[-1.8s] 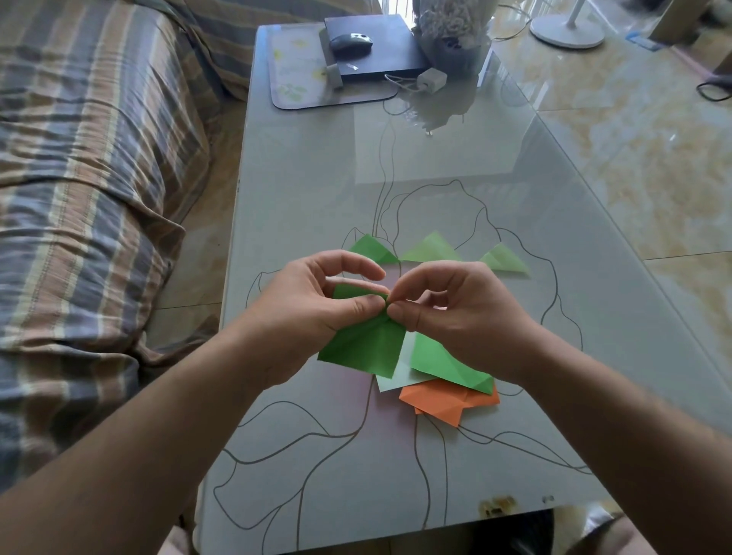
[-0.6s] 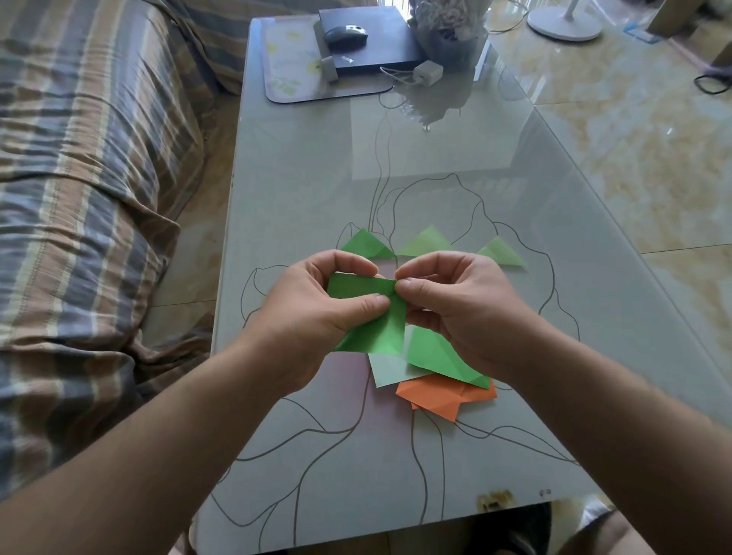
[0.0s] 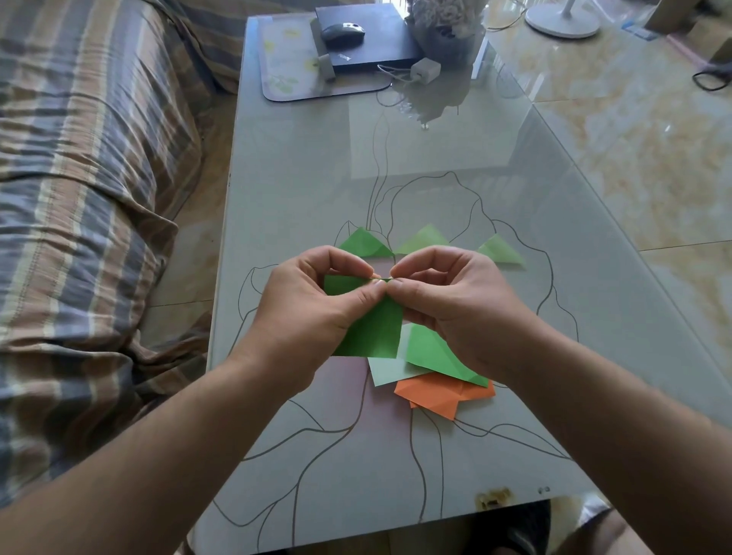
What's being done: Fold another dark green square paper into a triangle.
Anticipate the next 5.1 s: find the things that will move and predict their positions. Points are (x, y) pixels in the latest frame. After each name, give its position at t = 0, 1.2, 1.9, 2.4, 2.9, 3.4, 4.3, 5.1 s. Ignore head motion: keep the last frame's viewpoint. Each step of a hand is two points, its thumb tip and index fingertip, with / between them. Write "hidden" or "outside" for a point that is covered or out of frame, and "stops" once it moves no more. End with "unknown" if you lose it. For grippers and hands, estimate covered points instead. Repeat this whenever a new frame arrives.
dark green square paper: (368, 323) (371, 322) (372, 322) (376, 322) (377, 320) (379, 312) (372, 310) (368, 319)
left hand: (387, 285)/(373, 275) (380, 282)/(376, 274) (378, 284)/(375, 275) (383, 286)/(375, 276) (382, 285)/(374, 274) (386, 284)/(375, 263) (381, 299)/(376, 263) (374, 316)/(379, 275)
right hand: (386, 289)/(394, 281) (392, 295)/(388, 262) (395, 283)/(401, 257) (387, 296)/(391, 263) (384, 303)/(387, 259) (394, 293)/(400, 253) (406, 281)/(409, 247) (407, 308)/(396, 265)

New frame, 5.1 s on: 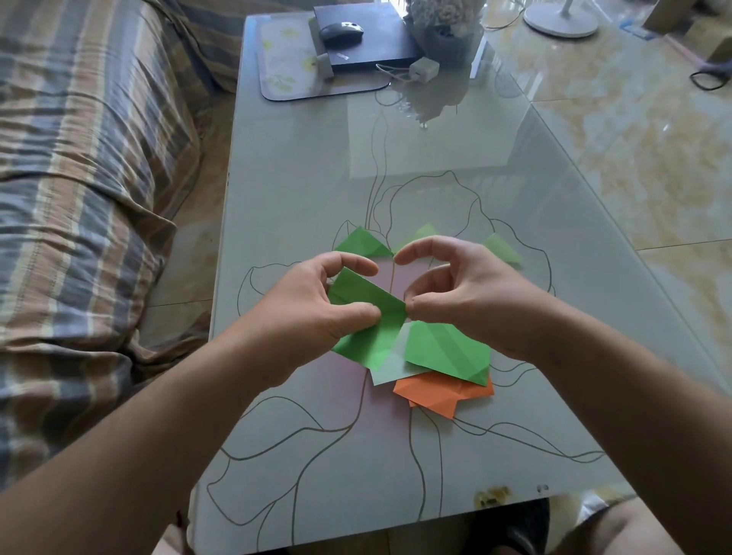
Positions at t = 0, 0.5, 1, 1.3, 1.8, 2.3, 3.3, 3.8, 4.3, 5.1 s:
dark green square paper: (367, 318) (357, 332) (359, 320) (358, 303) (358, 303) (371, 267) (392, 299) (400, 323) (396, 314) (389, 301)
left hand: (373, 316)/(378, 275) (381, 315)/(374, 251) (373, 309)/(364, 256) (369, 296)/(375, 276) (358, 268)/(389, 277) (372, 286)/(366, 236) (407, 305)/(381, 307) (384, 276)/(384, 272) (375, 262)/(381, 269) (373, 253)/(375, 265)
right hand: (407, 307)/(395, 265) (401, 305)/(401, 258) (401, 296)/(394, 258) (386, 308)/(377, 289) (384, 302)/(388, 291) (398, 281)/(404, 253) (391, 274)/(395, 277) (389, 281)/(394, 294) (389, 281)/(390, 289) (391, 276)/(393, 284)

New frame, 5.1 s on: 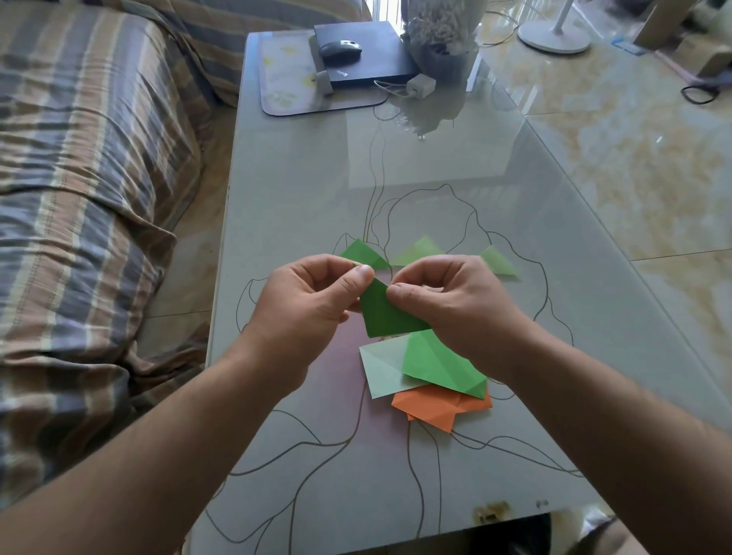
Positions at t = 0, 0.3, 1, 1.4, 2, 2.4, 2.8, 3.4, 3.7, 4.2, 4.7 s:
dark green square paper: (387, 315) (382, 311) (369, 296) (359, 289) (359, 285) (391, 296) (388, 281) (392, 320) (403, 331) (404, 336) (394, 321)
left hand: (370, 268)/(372, 279) (365, 267)/(367, 281) (342, 257)/(345, 268) (332, 249)/(332, 259) (328, 250)/(329, 261) (333, 285)/(363, 281) (353, 281)/(354, 271) (367, 287)/(363, 285) (374, 293)/(379, 292) (375, 289)/(381, 292) (361, 277)/(367, 280)
right hand: (389, 290)/(391, 298) (389, 289)/(390, 297) (397, 285)/(401, 295) (399, 284)/(398, 297) (408, 287)/(408, 298) (434, 283)/(441, 288) (438, 270)/(435, 278) (396, 291)/(400, 299) stops

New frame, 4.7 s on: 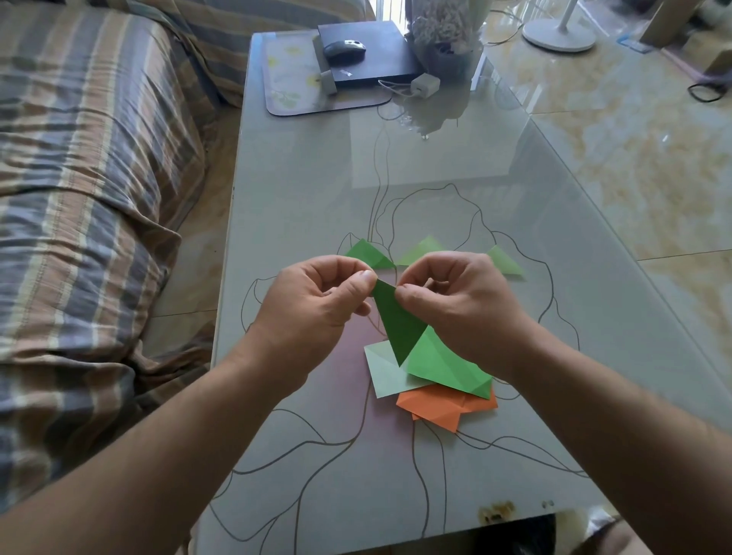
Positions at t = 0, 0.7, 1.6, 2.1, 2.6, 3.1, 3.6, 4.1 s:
dark green square paper: (399, 320) (386, 304) (381, 290) (387, 294) (400, 329) (381, 281) (386, 273) (375, 265)
left hand: (366, 276)/(372, 280) (350, 262)/(356, 268) (334, 254)/(341, 257) (343, 260)/(350, 265) (388, 311)/(391, 314) (372, 298)/(373, 291) (379, 302)/(382, 284) (366, 293)/(369, 276)
right hand: (396, 290)/(400, 300) (396, 282)/(401, 294) (413, 280)/(410, 278) (410, 273)/(412, 285) (391, 297)/(392, 298) (403, 268)/(405, 274) (385, 294)/(395, 302) (402, 276)/(417, 282)

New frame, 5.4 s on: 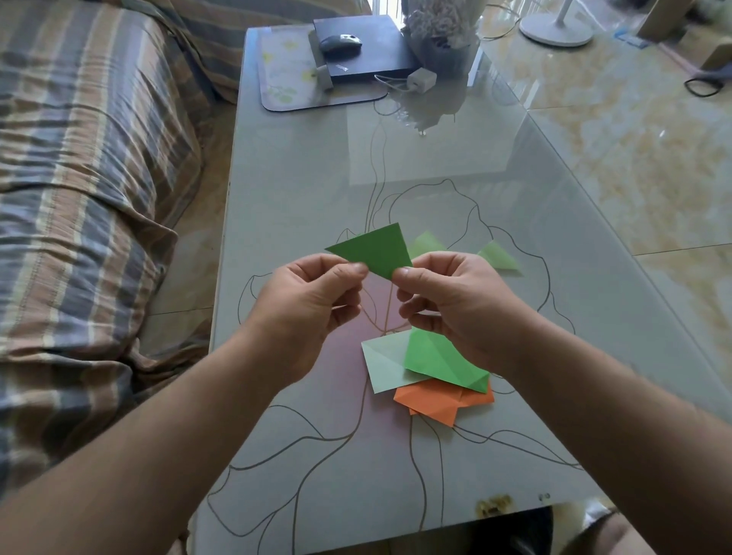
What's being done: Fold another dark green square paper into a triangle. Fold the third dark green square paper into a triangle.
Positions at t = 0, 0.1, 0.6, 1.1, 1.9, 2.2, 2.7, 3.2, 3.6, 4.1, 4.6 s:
dark green square paper: (379, 248) (376, 251) (378, 253) (368, 260) (294, 262) (301, 259) (292, 261) stops
dark green square paper: (444, 358) (444, 358) (444, 358) (444, 358) (444, 358) (449, 359) (448, 357) (397, 338) (391, 311) (393, 286) (408, 268)
left hand: (365, 270)/(356, 277) (360, 270)/(353, 277) (336, 258)/(351, 268) (324, 263)/(327, 268) (264, 271)/(259, 284) (313, 300)/(298, 273) (350, 344)/(357, 323) (379, 321)/(381, 332) (363, 304)/(353, 317) (368, 311)/(384, 288) (378, 289)/(383, 269)
right hand: (392, 273)/(404, 283) (392, 276)/(404, 284) (391, 275)/(405, 283) (390, 279)/(407, 303) (421, 282)/(438, 302) (436, 336)/(448, 319) (446, 350)/(466, 340) (407, 317)/(401, 318) (420, 301)/(414, 302) (417, 285)/(417, 273) (405, 321)/(398, 294)

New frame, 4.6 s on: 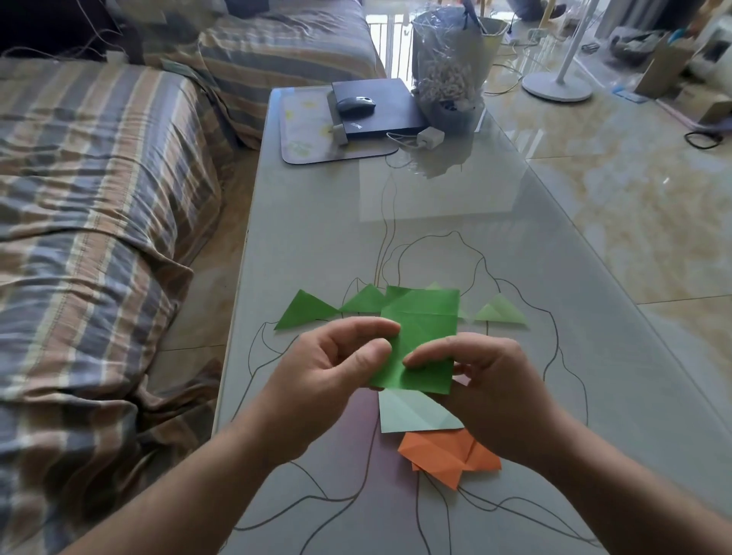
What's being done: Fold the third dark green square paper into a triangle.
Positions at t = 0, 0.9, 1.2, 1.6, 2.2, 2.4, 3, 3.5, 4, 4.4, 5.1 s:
dark green square paper: (416, 339) (399, 357) (396, 361) (402, 341) (405, 343) (406, 340) (423, 314) (423, 322) (422, 325) (424, 326) (436, 372)
left hand: (387, 351)/(393, 329) (357, 343)/(379, 320) (368, 350)/(370, 317) (369, 347)/(376, 327) (363, 342)/(378, 332) (362, 342)/(378, 331) (397, 346)/(388, 334) (393, 350)/(382, 342) (395, 351)/(389, 338) (391, 351)/(385, 329) (399, 368)/(405, 347)
right hand: (413, 381)/(406, 358) (416, 374)/(408, 348) (403, 383)/(399, 358) (408, 371)/(407, 352) (409, 375)/(407, 359) (411, 380)/(408, 366) (431, 320)/(441, 337) (432, 321)/(447, 334) (427, 324)/(443, 335) (427, 323)/(449, 306) (415, 359)/(415, 316)

